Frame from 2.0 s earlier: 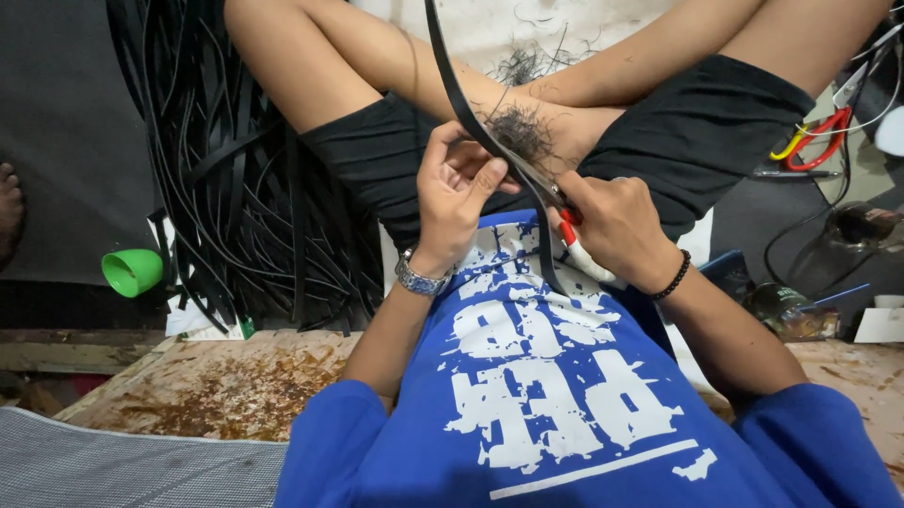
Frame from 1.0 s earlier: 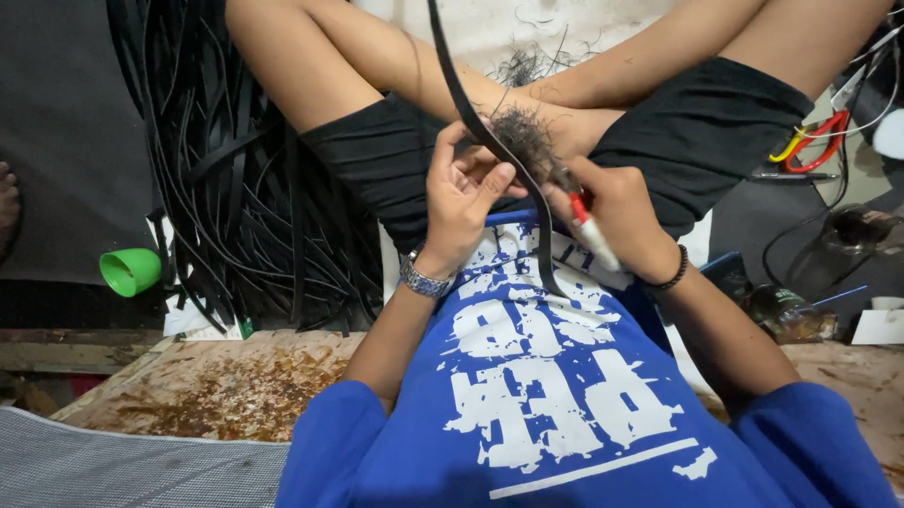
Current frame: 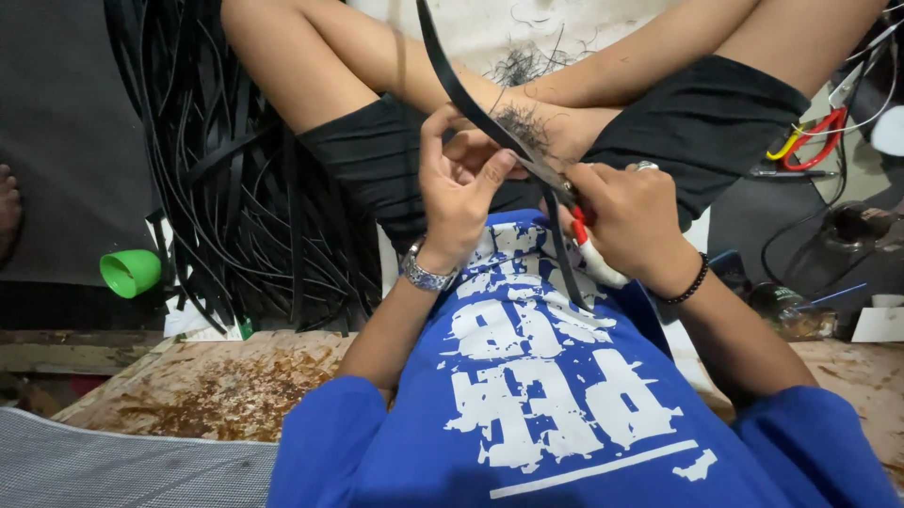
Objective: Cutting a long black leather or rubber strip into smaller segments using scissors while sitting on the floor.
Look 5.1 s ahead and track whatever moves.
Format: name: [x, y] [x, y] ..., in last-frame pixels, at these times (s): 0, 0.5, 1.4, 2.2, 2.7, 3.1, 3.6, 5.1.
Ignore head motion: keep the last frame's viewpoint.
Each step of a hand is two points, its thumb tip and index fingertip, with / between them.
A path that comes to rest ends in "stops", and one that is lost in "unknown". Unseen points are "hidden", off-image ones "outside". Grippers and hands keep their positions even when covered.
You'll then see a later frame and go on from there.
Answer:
long black leather strip: [477, 117] [477, 123] [497, 121] [468, 131] [473, 136] [482, 135] [492, 137] [480, 133]
scissors with red and white wrapped handles: [573, 209] [569, 210] [592, 194] [602, 218] [565, 220] [563, 214] [586, 195] [562, 210]
left hand: [509, 155]/[461, 104] [507, 163]/[465, 113] [531, 169]/[492, 116] [475, 146]/[435, 101] [498, 165]/[460, 121] [513, 177]/[479, 128] [521, 180]/[491, 131] [507, 170]/[470, 122]
right hand: [550, 212]/[570, 188] [541, 206]/[568, 196] [555, 193]/[565, 187] [571, 215]/[592, 202] [549, 216]/[563, 205] [548, 211]/[569, 201] [552, 185]/[578, 190] [563, 206]/[561, 192]

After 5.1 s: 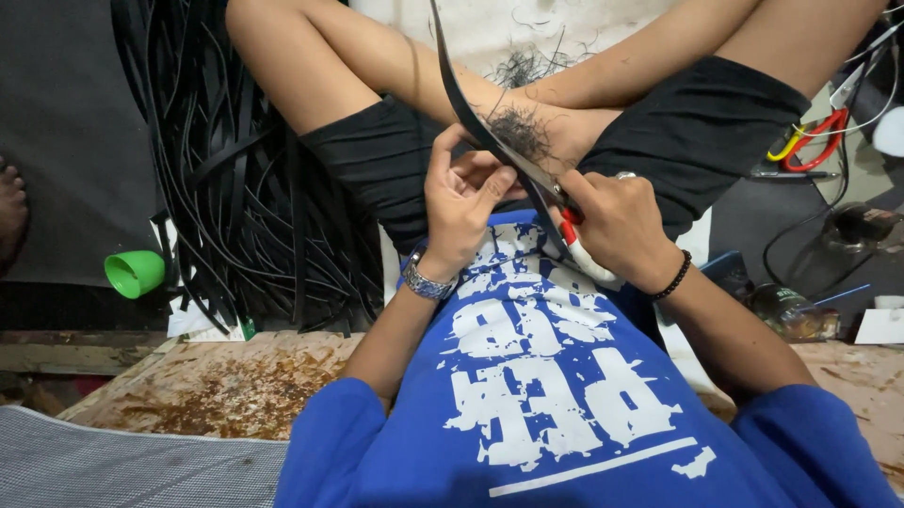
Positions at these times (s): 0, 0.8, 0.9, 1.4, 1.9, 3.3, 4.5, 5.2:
long black leather strip: [482, 134] [500, 140] [502, 138] [479, 139] [486, 137] [503, 141] [487, 134] [491, 140]
scissors with red and white wrapped handles: [564, 210] [582, 202] [571, 214] [570, 211] [561, 213] [587, 200] [564, 209] [565, 209]
left hand: [509, 171]/[471, 123] [524, 183]/[493, 129] [525, 183]/[495, 127] [487, 157]/[449, 105] [507, 165]/[473, 116] [526, 180]/[498, 126] [504, 159]/[475, 121] [513, 171]/[486, 127]
right hand: [564, 207]/[563, 192] [547, 195]/[563, 207] [538, 207]/[552, 217] [546, 207]/[566, 191] [552, 207]/[564, 196] [554, 188]/[564, 209] [548, 203]/[562, 192] [560, 200]/[567, 192]

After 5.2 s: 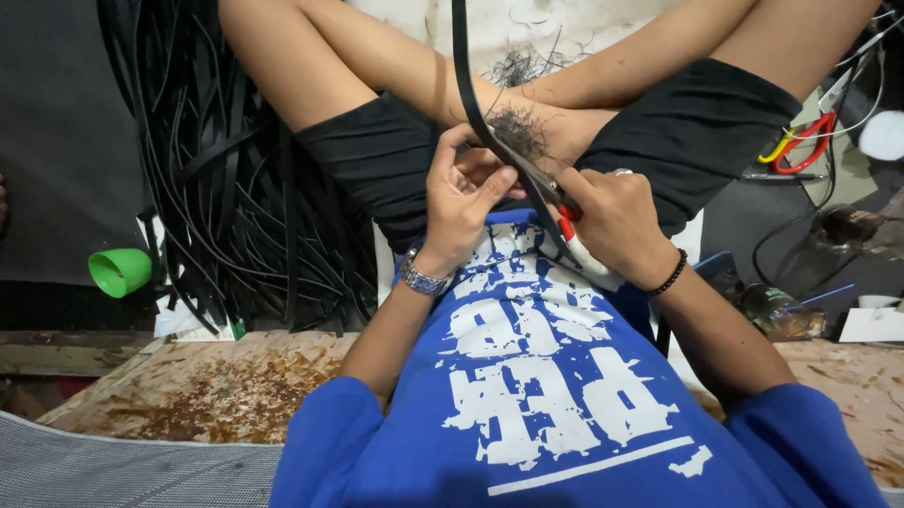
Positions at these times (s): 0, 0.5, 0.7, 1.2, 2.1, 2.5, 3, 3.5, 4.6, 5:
long black leather strip: [489, 140] [503, 144] [497, 140] [490, 133] [502, 143] [506, 146] [489, 138] [490, 137] [495, 144] [496, 148]
scissors with red and white wrapped handles: [561, 210] [587, 202] [573, 220] [564, 208] [563, 210] [580, 202] [592, 199] [557, 208] stops
left hand: [510, 172]/[483, 127] [523, 176]/[498, 128] [499, 148]/[477, 99] [501, 154]/[466, 96] [517, 172]/[485, 114] [519, 175]/[492, 120] [478, 139]/[457, 85] [495, 152]/[468, 112] [508, 167]/[482, 125] [507, 169]/[484, 126]
right hand: [556, 201]/[563, 193] [549, 190]/[562, 209] [546, 210]/[556, 220] [542, 205]/[555, 184] [547, 197]/[564, 195] [555, 190]/[572, 196] [560, 195]/[567, 213] [540, 202]/[559, 195] stops

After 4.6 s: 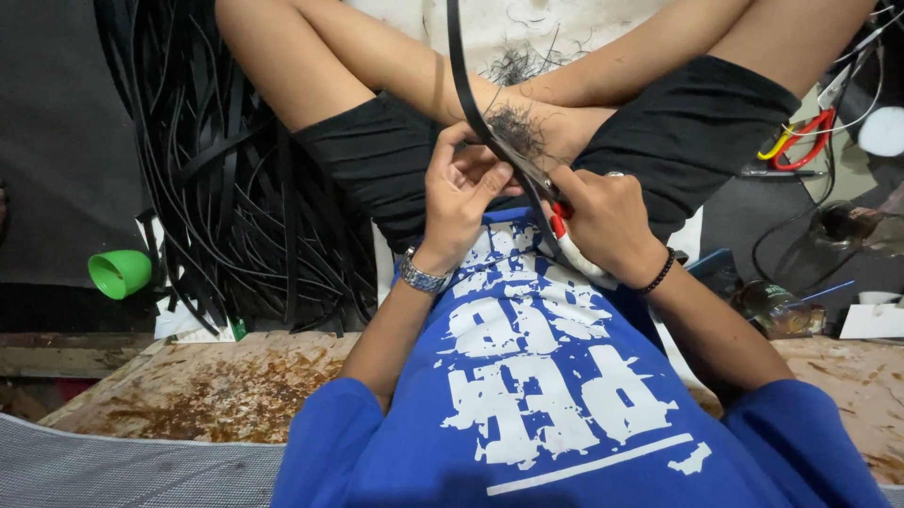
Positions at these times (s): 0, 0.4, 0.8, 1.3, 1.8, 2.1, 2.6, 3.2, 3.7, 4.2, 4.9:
long black leather strip: [493, 144] [494, 148] [489, 149] [484, 144] [489, 145] [490, 147] [496, 151] [508, 153] [498, 151] [506, 152] [511, 160]
scissors with red and white wrapped handles: [554, 207] [555, 209] [558, 212] [559, 214] [558, 211] [557, 212] [556, 209] [583, 197] [595, 198] [558, 205] [557, 206]
left hand: [506, 167]/[480, 125] [505, 169]/[482, 126] [470, 121]/[474, 101] [472, 133]/[462, 115] [486, 145]/[473, 124] [486, 147]/[470, 122] [499, 157]/[480, 128] [515, 169]/[500, 133] [477, 134]/[462, 87] [495, 147]/[472, 104] [511, 160]/[490, 115]
right hand: [552, 202]/[558, 191] [553, 204]/[558, 192] [545, 207]/[558, 204] [543, 213]/[560, 202] [542, 209]/[564, 198] [545, 208]/[562, 198] [561, 203]/[561, 194] [551, 185]/[563, 194] [576, 188]/[576, 180] [544, 200]/[564, 191] [563, 193]/[561, 184]

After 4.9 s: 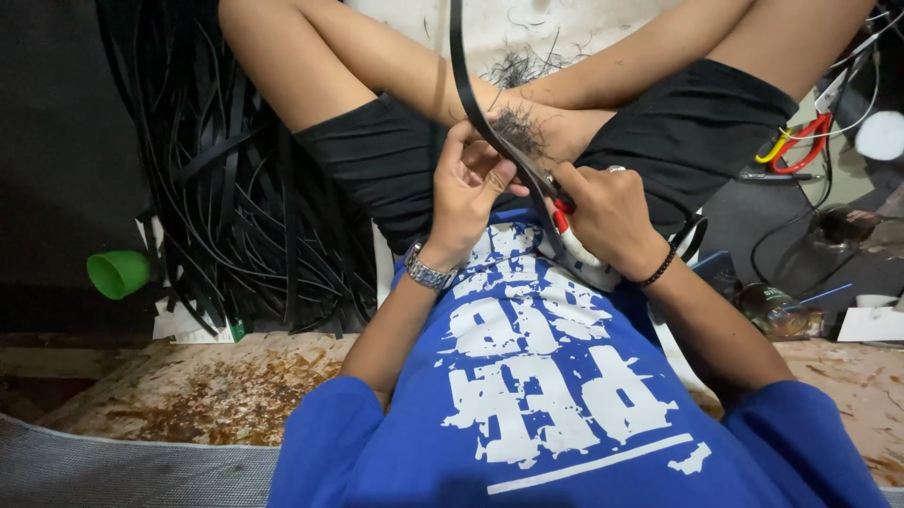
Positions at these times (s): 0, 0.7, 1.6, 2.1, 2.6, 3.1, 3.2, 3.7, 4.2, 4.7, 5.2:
long black leather strip: [511, 159] [518, 158] [507, 162] [512, 165] [517, 172] [525, 177] [525, 177] [531, 183] stops
scissors with red and white wrapped handles: [557, 206] [572, 200] [553, 205] [554, 206] [555, 204] [555, 204] [555, 204] [554, 201] [573, 194] [587, 198] [555, 201]
left hand: [511, 160]/[490, 114] [519, 168]/[502, 120] [481, 142]/[454, 95] [483, 146]/[457, 100] [496, 153]/[469, 97] [506, 160]/[480, 100] [506, 160]/[480, 100] [514, 167]/[494, 108] [514, 165]/[492, 107] [454, 111]/[425, 50] [493, 142]/[459, 88]
right hand: [563, 193]/[561, 183] [537, 193]/[553, 197] [540, 193]/[553, 182] [565, 189]/[561, 186] [565, 195]/[557, 181] [563, 194]/[558, 183] [564, 194]/[558, 181] [556, 190]/[560, 184] [549, 181]/[561, 185] [552, 190]/[557, 207] [536, 187]/[544, 175]

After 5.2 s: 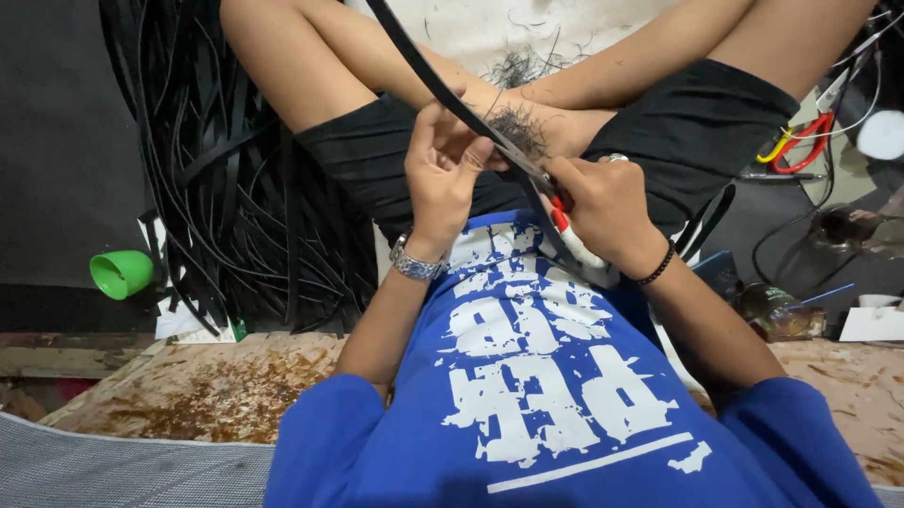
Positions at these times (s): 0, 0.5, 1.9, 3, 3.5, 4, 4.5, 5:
long black leather strip: [530, 189] [527, 193] [535, 199] [531, 203] [538, 209] [543, 212] stops
scissors with red and white wrapped handles: [555, 202] [554, 203] [555, 199] [552, 202] [554, 199] [554, 197] [555, 197] [574, 195]
left hand: [493, 142]/[460, 88] [486, 143]/[450, 87] [510, 156]/[482, 96] [491, 144]/[460, 86] [505, 151]/[477, 96] [511, 158]/[492, 110] [520, 166]/[500, 115] [520, 163]/[499, 117]
right hand: [536, 187]/[544, 175] [539, 192]/[548, 171] [556, 185]/[554, 178] [537, 195]/[545, 177] [547, 187]/[555, 181] [560, 185]/[560, 176] [546, 190]/[558, 185] [536, 188]/[546, 197]

